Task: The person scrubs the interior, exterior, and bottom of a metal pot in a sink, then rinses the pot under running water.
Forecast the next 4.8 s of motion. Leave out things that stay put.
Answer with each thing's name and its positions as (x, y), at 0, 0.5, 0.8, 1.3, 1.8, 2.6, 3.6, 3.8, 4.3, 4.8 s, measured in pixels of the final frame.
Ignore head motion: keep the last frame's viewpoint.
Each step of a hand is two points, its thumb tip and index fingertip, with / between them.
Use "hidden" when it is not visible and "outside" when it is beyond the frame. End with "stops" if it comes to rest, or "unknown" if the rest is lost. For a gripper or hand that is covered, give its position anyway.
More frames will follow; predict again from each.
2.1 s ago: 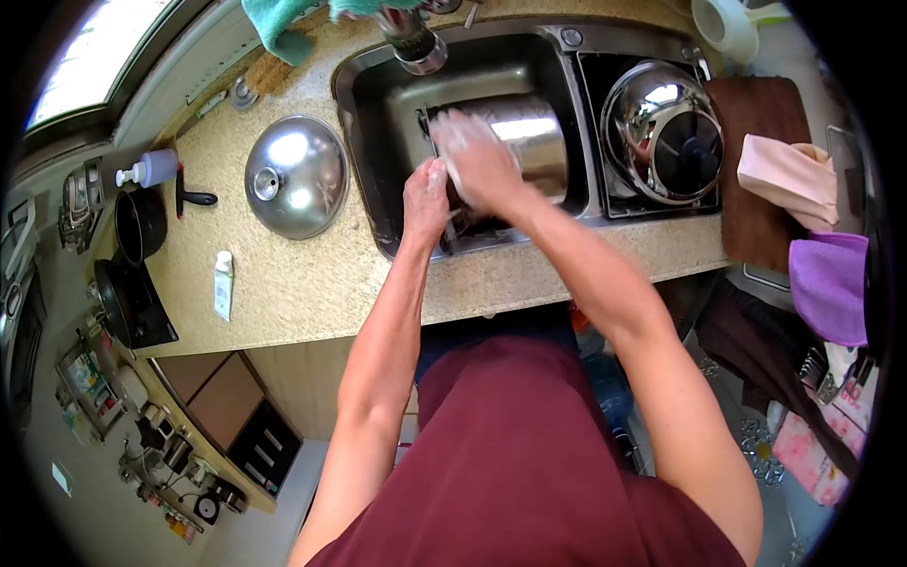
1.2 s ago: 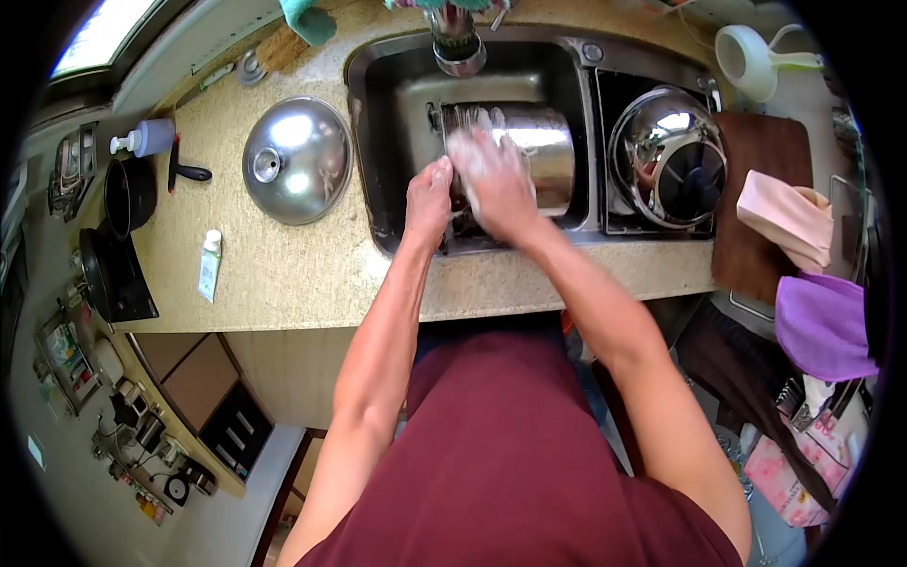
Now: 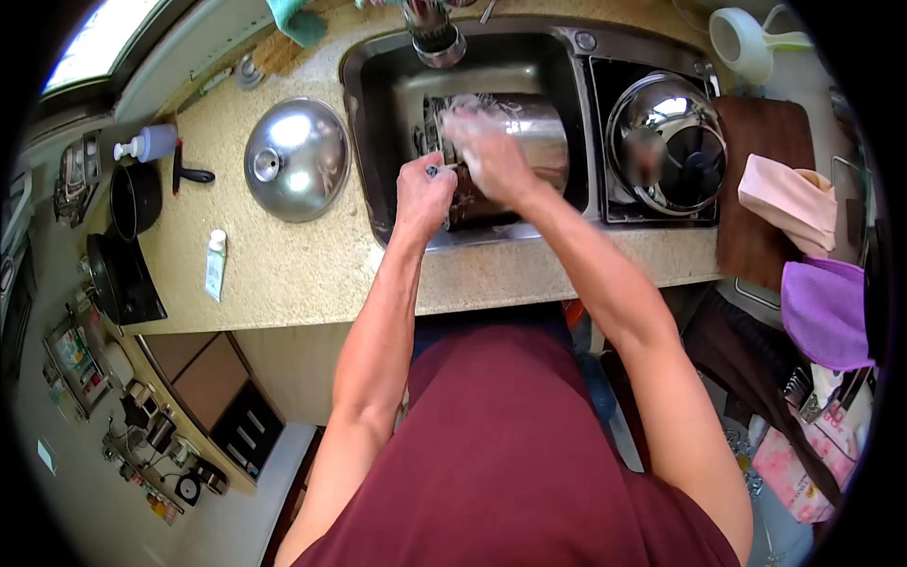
gray steel wool scrubber: hidden hidden hidden hidden hidden (516, 121) (468, 135) (507, 137) (455, 146) (462, 145)
left hand: (446, 174)/(442, 157) (433, 127)/(443, 170) (428, 117)/(443, 161) (428, 92)/(439, 122) (432, 84)/(439, 113) (430, 103)/(433, 109) (432, 120)/(449, 141) (423, 104)/(440, 119) (417, 98)/(426, 103) (414, 98)/(421, 104)
right hand: (465, 145)/(445, 129) (476, 143)/(456, 128) (475, 127)/(456, 115) (488, 160)/(470, 138) (491, 143)/(480, 119) (511, 114)/(515, 101) (465, 147)/(466, 145) (488, 143)/(489, 138) (460, 157)/(464, 154) (480, 130)/(485, 129)

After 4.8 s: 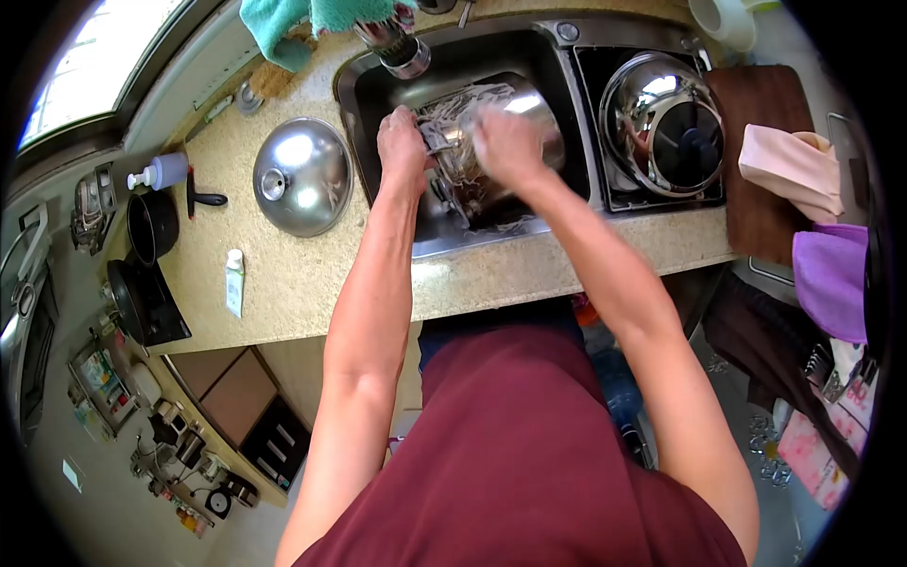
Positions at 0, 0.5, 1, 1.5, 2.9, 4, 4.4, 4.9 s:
stainless steel stockpot: (490, 147) (475, 130) (465, 125) (454, 119) (505, 126) (508, 135) stops
gray steel wool scrubber: (454, 149) (461, 147) (438, 151) (413, 144) hidden hidden hidden hidden
left hand: (404, 108)/(413, 113) (432, 136)/(430, 134) (429, 159)/(426, 145) (419, 150)/(422, 146) (440, 146)/(459, 154) (438, 129)/(455, 152) (438, 130)/(456, 151) (437, 128)/(460, 146)
right hand: (471, 132)/(475, 130) (474, 144)/(463, 135) (439, 135)/(435, 128) (430, 154)/(418, 141) (439, 120)/(437, 105) (455, 132)/(454, 117) (452, 107)/(457, 101) (454, 112)/(455, 100)

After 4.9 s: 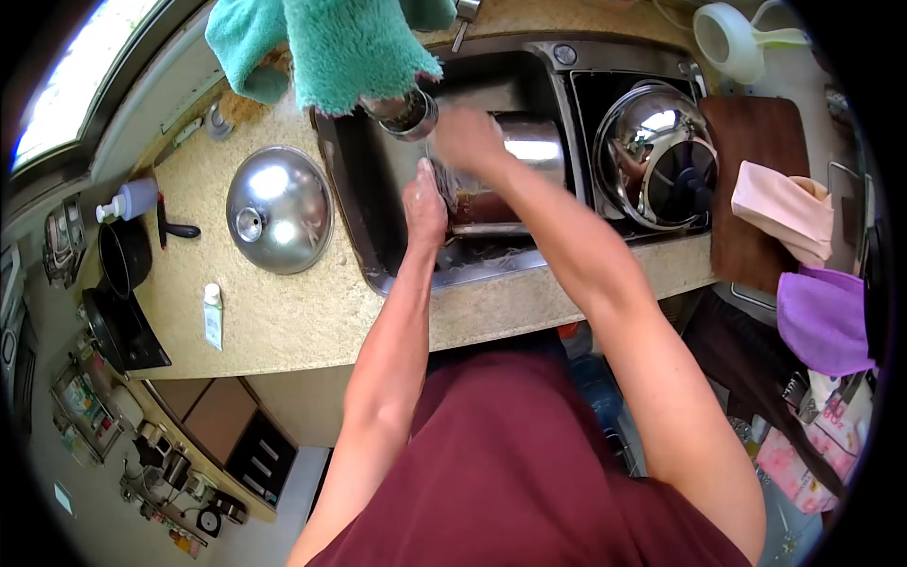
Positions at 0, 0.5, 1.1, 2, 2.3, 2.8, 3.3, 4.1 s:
stainless steel stockpot: (499, 173) (500, 174) (502, 175) (499, 175) (500, 176) (497, 179) (491, 179) (489, 190)
left hand: (423, 162)/(446, 179) (424, 155)/(449, 173) (427, 161)/(446, 180) (422, 159)/(452, 165) (422, 155)/(453, 162) (424, 157)/(452, 168) (445, 221)/(442, 236) (423, 180)/(445, 195)
right hand: (442, 145)/(442, 129) (440, 172)/(436, 148) (449, 152)/(448, 138) (460, 183)/(455, 154) (450, 195)/(444, 166) (472, 137)/(481, 129) (473, 116)/(483, 121) (440, 204)/(427, 177)

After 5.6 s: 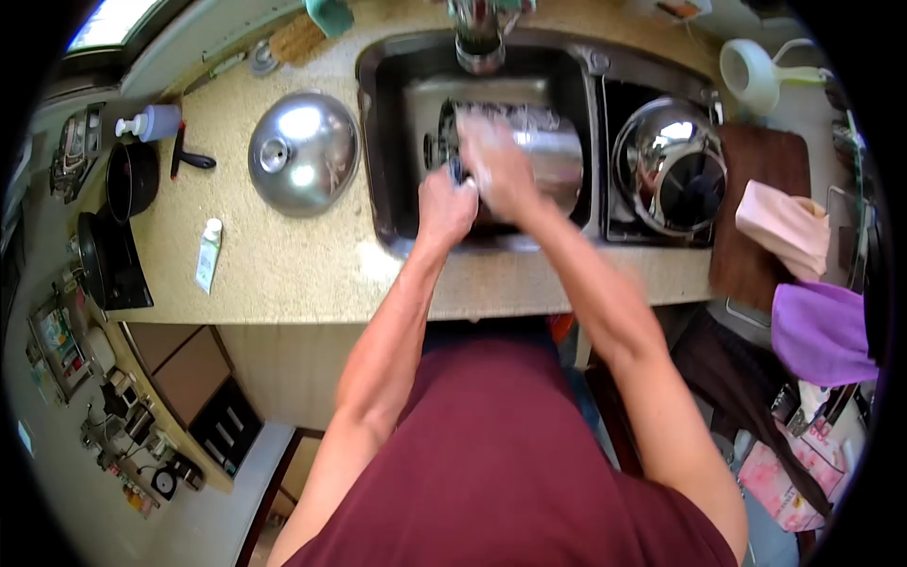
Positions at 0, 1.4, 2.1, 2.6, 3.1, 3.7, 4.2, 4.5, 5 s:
stainless steel stockpot: (513, 162) (522, 163) (516, 168) (506, 164) (494, 159) (495, 144) (497, 146) (503, 151) (504, 153)
left hand: (471, 181)/(470, 180) (456, 102)/(468, 141) (457, 100)/(464, 133) (443, 81)/(448, 96) (437, 74)/(433, 82) (433, 65)/(434, 72) (430, 130)/(445, 149) (438, 119)/(457, 138) (439, 128)/(453, 153)
right hand: (469, 158)/(462, 131) (485, 171)/(483, 139) (501, 157)/(504, 133) (484, 143)/(491, 117) (445, 169)/(448, 136) (480, 146)/(482, 117) (452, 151)/(448, 120) (462, 161)/(459, 132) (478, 130)/(480, 107)

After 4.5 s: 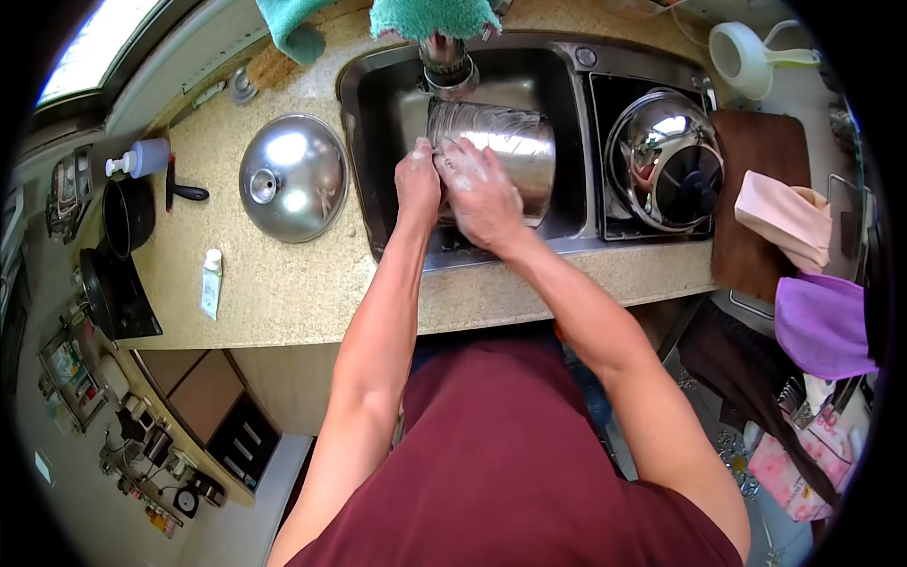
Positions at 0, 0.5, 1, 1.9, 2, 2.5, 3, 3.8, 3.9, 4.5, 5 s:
gray steel wool scrubber: hidden hidden hidden hidden hidden (487, 159) hidden hidden hidden (505, 150) hidden
left hand: (423, 135)/(444, 152) (425, 144)/(442, 167) (425, 118)/(435, 142) (433, 122)/(427, 143) (432, 121)/(428, 143) (431, 121)/(428, 135) (430, 120)/(427, 142) (432, 118)/(428, 138) (432, 117)/(429, 139) (430, 119)/(433, 141) (434, 150)/(431, 166)
right hand: (451, 177)/(445, 147) (465, 142)/(465, 118) (469, 149)/(469, 123) (518, 151)/(534, 136) (517, 137)/(529, 126) (482, 180)/(486, 150) (498, 158)/(505, 133) (474, 174)/(476, 145) (475, 183)/(476, 157) (499, 178)/(508, 146) (512, 131)/(523, 122)

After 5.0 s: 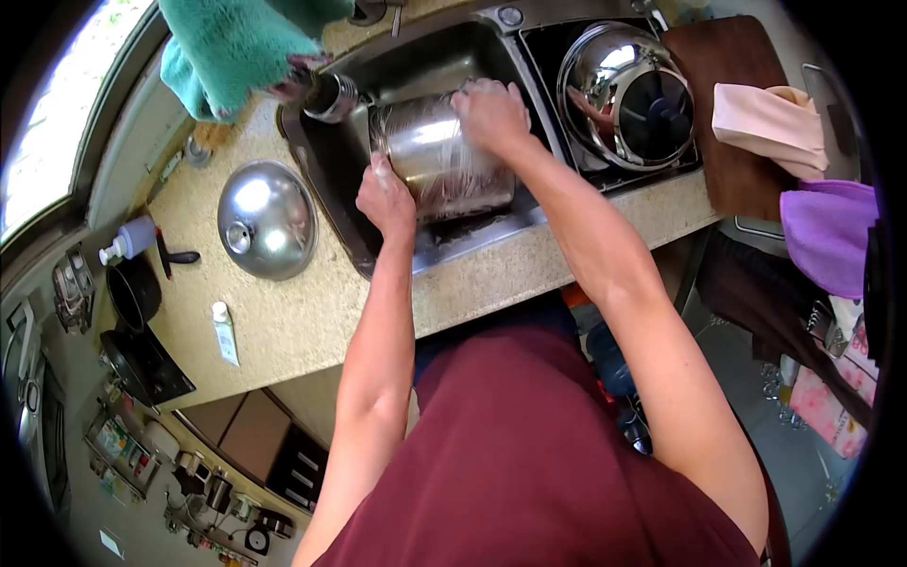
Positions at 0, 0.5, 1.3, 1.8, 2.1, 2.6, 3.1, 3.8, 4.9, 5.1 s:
left hand: (380, 158)/(386, 173) (379, 156)/(382, 167) (380, 173)/(387, 180) (384, 170)/(387, 177) (375, 143)/(389, 150) (401, 169)/(408, 178) (406, 175)/(407, 190) (417, 195)/(408, 186) (438, 222)/(433, 208) (438, 220)/(431, 205)
right hand: (452, 115)/(462, 102) (439, 162)/(441, 132) (444, 153)/(448, 122) (446, 105)/(450, 104) (425, 171)/(422, 138) (459, 135)/(459, 120) (474, 147)/(486, 112) (497, 130)/(513, 108) (428, 164)/(421, 137) (424, 152)/(419, 131)

